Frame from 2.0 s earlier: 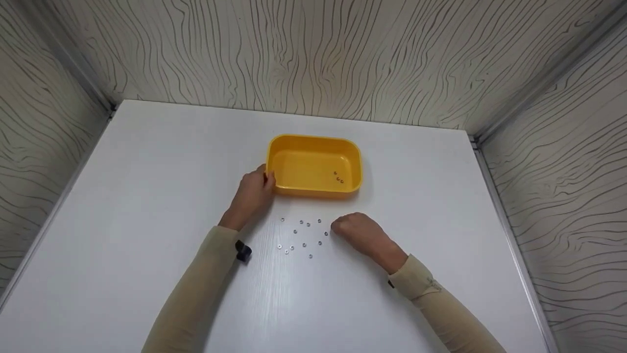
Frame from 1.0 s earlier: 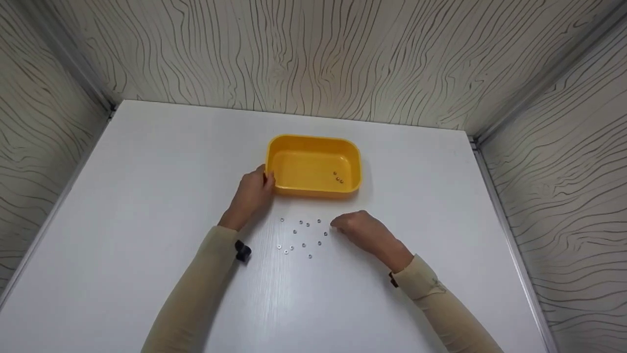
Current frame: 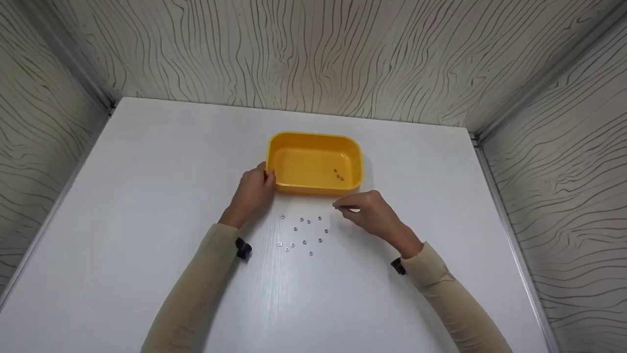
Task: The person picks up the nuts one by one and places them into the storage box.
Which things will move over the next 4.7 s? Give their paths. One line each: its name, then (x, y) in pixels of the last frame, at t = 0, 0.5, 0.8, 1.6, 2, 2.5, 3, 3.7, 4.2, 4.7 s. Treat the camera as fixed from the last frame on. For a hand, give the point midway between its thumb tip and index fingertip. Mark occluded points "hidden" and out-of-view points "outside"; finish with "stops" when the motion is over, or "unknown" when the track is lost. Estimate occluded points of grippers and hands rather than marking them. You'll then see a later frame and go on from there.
small metal nut: (336, 207) (339, 193) (341, 179) (350, 160) (350, 160) (352, 162) (342, 182) stops
right hand: (344, 218) (347, 201) (351, 185) (361, 162) (363, 164) (363, 164) (365, 166) (341, 223) (332, 243) (334, 246)

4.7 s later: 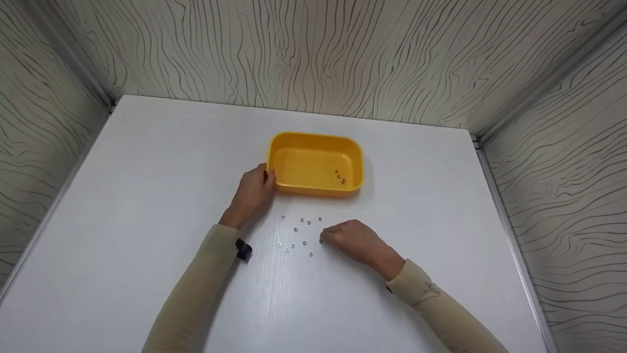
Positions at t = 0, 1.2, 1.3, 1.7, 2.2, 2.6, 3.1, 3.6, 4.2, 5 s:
small metal nut: hidden hidden hidden hidden hidden (325, 222) (333, 206) (346, 183) (351, 164) (315, 175)
right hand: (334, 247) (335, 244) (335, 244) (334, 244) (331, 244) (334, 235) (341, 211) (356, 184) (361, 164) (363, 164)

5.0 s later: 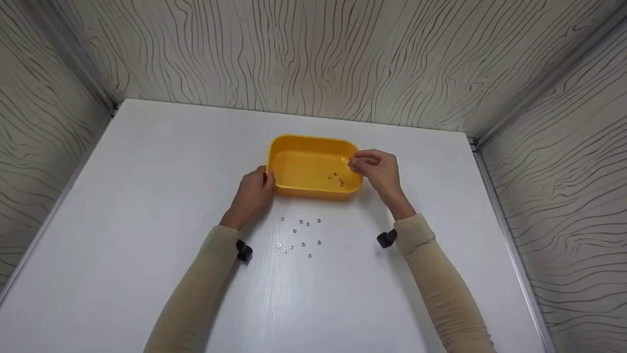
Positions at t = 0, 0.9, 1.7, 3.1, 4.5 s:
right hand: (361, 166) (332, 215) (323, 255) (329, 256) (332, 250)

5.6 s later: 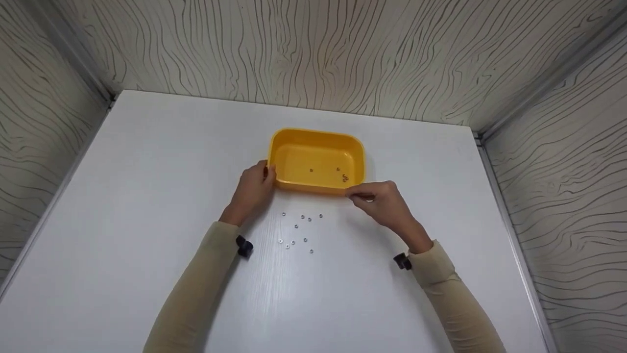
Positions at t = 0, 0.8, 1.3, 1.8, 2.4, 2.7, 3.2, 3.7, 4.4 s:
small metal nut: (348, 196) (345, 157) (355, 155) (360, 157) (350, 177) stops
right hand: (354, 205) (354, 163) (366, 156) (370, 158) (362, 164) (358, 178) (343, 207) (329, 225) (328, 231)

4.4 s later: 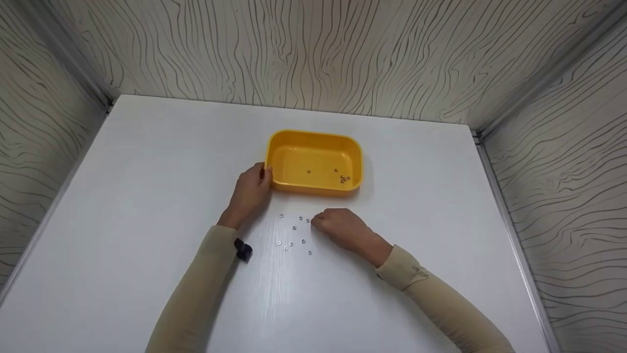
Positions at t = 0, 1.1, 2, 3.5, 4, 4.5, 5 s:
small metal nut: hidden hidden (323, 211) (341, 156) (338, 157) (321, 171) (321, 171)
right hand: (326, 233) (329, 233) (334, 221) (351, 156) (348, 157) (352, 162) (357, 172)

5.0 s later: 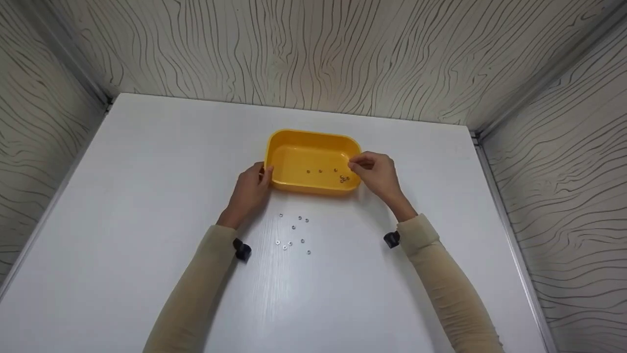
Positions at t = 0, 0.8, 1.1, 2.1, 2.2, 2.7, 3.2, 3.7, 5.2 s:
small metal nut: (277, 242) (277, 242) (277, 242) (277, 242) (277, 242) (277, 242) (278, 242) (279, 243) (292, 241)
left hand: (280, 176) (269, 202) (272, 224) (284, 249) (284, 249) (285, 250) (286, 251) (287, 252) (299, 250)

